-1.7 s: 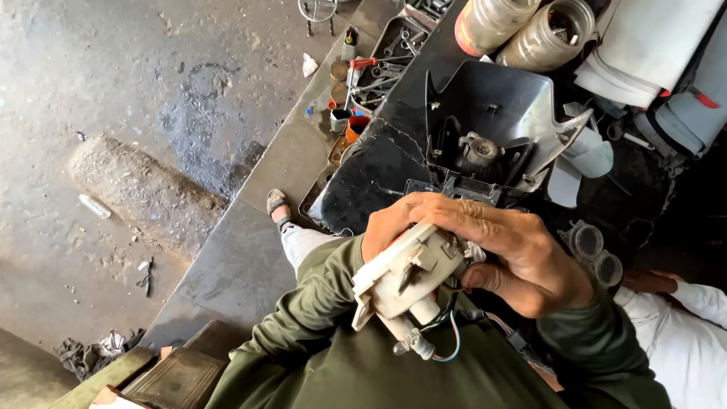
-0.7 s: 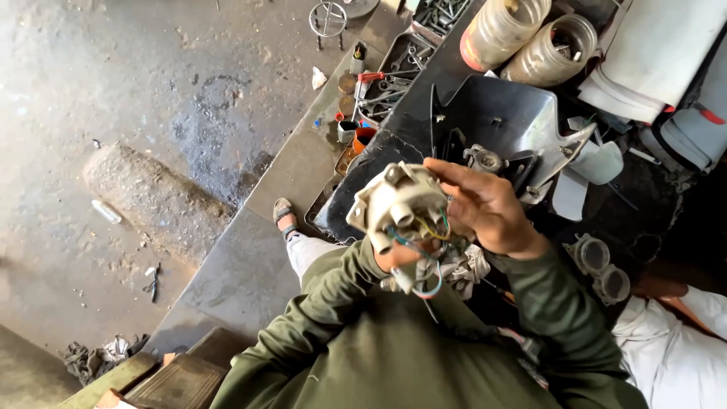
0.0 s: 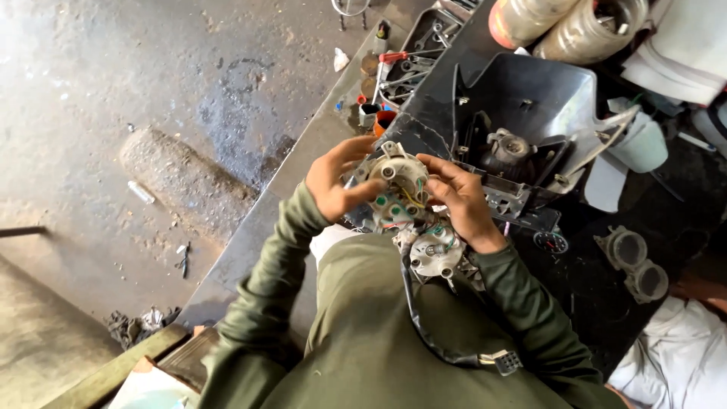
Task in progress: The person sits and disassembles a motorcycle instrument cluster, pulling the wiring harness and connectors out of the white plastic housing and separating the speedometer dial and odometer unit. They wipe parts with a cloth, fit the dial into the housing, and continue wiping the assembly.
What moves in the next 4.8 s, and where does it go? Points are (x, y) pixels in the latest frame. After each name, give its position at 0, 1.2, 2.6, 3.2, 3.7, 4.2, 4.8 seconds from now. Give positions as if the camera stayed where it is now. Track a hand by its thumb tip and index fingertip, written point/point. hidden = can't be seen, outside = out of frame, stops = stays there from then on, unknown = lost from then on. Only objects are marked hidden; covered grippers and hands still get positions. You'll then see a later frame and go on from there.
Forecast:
white plastic instrument cluster housing with wiring harness: (411, 210) (403, 199) (394, 200) (413, 197) (418, 196) (404, 185) (412, 184)
left hand: (378, 187)/(372, 137) (403, 215)/(393, 173) (397, 209)/(390, 170) (347, 159)/(380, 139) (376, 166)/(386, 152) (370, 164)/(382, 151) (365, 177)/(383, 154)
right hand: (431, 182)/(419, 158) (416, 211)/(412, 174) (407, 195)/(401, 173) (449, 151)/(412, 156) (442, 168)/(440, 144) (400, 214)/(397, 192) (460, 251)/(457, 240)

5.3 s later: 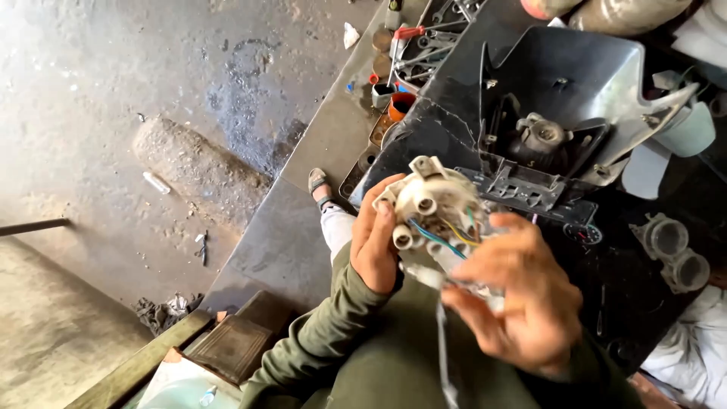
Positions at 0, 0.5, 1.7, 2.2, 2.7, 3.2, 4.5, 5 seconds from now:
white plastic instrument cluster housing with wiring harness: (437, 225) (426, 243) (424, 249) (428, 265) (424, 255) (413, 250) (385, 233) (398, 224)
left hand: (384, 204)/(405, 178) (369, 183)/(395, 181) (391, 209)/(392, 186) (402, 266)/(419, 192) (399, 242)/(411, 186) (361, 203)/(399, 177) (321, 192)/(376, 160) (324, 188)/(374, 146)
right hand: (441, 299)/(466, 270) (433, 252)/(435, 222) (443, 251)/(447, 238) (540, 214)/(518, 228) (504, 208)/(485, 213) (468, 244)/(451, 213) (438, 263)/(439, 252) (456, 257)/(454, 244)

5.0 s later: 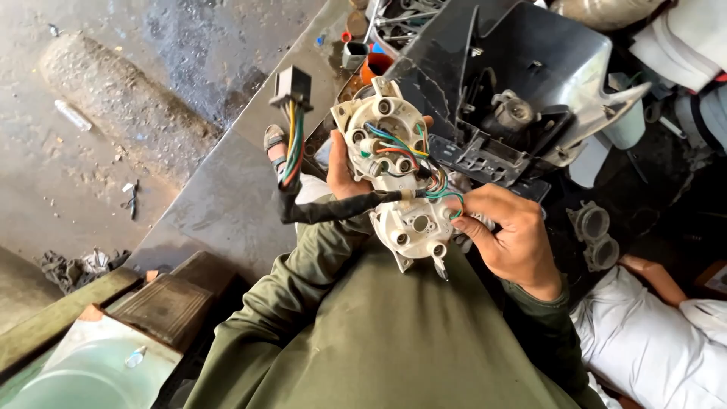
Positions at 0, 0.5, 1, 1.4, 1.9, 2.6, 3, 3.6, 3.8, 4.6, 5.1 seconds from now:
white plastic instrument cluster housing with wiring harness: (399, 178) (415, 191) (400, 194) (400, 201) (398, 197) (407, 192) (400, 194) (401, 191) (409, 192) (421, 202) (426, 198)
left hand: (324, 129)/(383, 93) (355, 141)/(420, 132) (356, 182)/(385, 152) (364, 193)/(399, 152) (339, 166)/(401, 129) (345, 143)/(428, 134) (335, 152)/(360, 143) (361, 180)/(356, 152) (346, 156)/(367, 141) (361, 168)/(424, 129) (372, 165)/(430, 125)
right hand: (453, 219)/(454, 205) (457, 242)/(465, 231) (462, 253)/(471, 243) (454, 247)/(462, 244) (454, 242)/(463, 233) (468, 183)/(450, 174) (450, 193)/(437, 172) (476, 208)/(480, 190) (470, 203)/(479, 183) (478, 209)/(470, 196) (458, 216)/(463, 203)

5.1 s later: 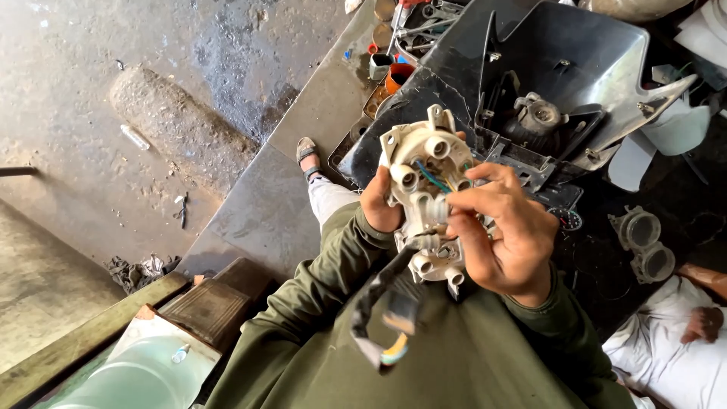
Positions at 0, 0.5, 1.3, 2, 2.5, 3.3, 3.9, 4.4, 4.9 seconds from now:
white plastic instrument cluster housing with wiring harness: (429, 195) (411, 193) (423, 183) (433, 182) (440, 189) (438, 180) (439, 186) (448, 193) (455, 183)
left hand: (378, 166)/(436, 126) (343, 151)/(438, 121) (370, 170)/(431, 116) (403, 184)/(439, 129) (426, 194)/(461, 163) (397, 164)/(433, 131) (419, 168)/(454, 134) (448, 195)/(468, 177) (439, 161)/(462, 146)
right hand: (456, 210)/(460, 197) (487, 201)/(492, 184) (437, 221)/(456, 221) (457, 208)/(450, 199) (458, 211)/(458, 212) (457, 204)/(467, 189) (453, 191)/(467, 188) (463, 205)/(480, 204) (515, 177)/(534, 151)

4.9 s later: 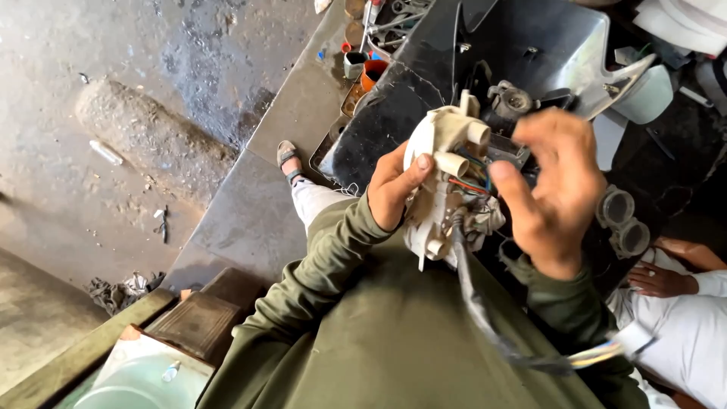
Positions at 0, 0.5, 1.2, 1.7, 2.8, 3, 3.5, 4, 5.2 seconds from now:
white plastic instrument cluster housing with wiring harness: (441, 178) (450, 177) (435, 178) (421, 167) (390, 152) (394, 147) (384, 152) (371, 191) (452, 132)
left hand: (422, 158)/(445, 140) (438, 183)/(434, 133) (398, 160)/(408, 128) (391, 159)/(392, 133) (345, 148)/(342, 129) (345, 148)/(359, 132) (335, 166)/(356, 171) (310, 146)/(334, 138) (424, 138)/(462, 131)
right hand: (498, 169)/(516, 141) (454, 180)/(468, 88) (452, 160)/(453, 81) (455, 183)/(446, 149) (463, 215)/(458, 155) (449, 207)/(462, 154) (427, 203)/(459, 148) (447, 272)/(485, 212) (537, 182)/(580, 194)

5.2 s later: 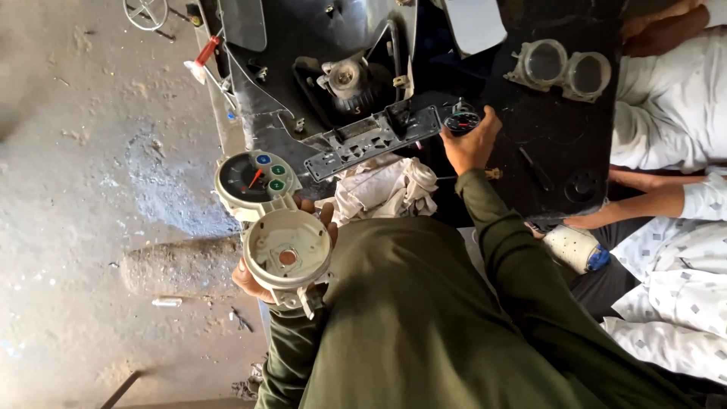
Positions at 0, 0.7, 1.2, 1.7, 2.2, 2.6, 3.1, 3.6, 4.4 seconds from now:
white plastic instrument cluster housing with wiring harness: (273, 219) (270, 212) (295, 212) (318, 230) (321, 265) (320, 257) (375, 238) (353, 201) (300, 201)
round speedometer dial with odometer unit: (461, 123) (463, 132) (431, 226) (400, 280) (431, 329) (398, 319) (479, 257) (458, 248) (405, 230)
left hand: (239, 262)/(290, 198) (218, 272)/(287, 214) (205, 289)/(264, 234) (273, 272)/(321, 249) (268, 313)/(343, 273) (281, 295)/(327, 265) (290, 243)/(326, 232) (293, 212)/(328, 209) (257, 227)/(282, 222)
right hand: (441, 125)/(487, 104) (461, 157)/(479, 116) (435, 275)/(438, 171) (430, 326)/(381, 221) (492, 376)/(399, 283) (434, 380)/(377, 269) (498, 297)/(474, 211) (476, 274)/(454, 214) (419, 244)/(397, 204)

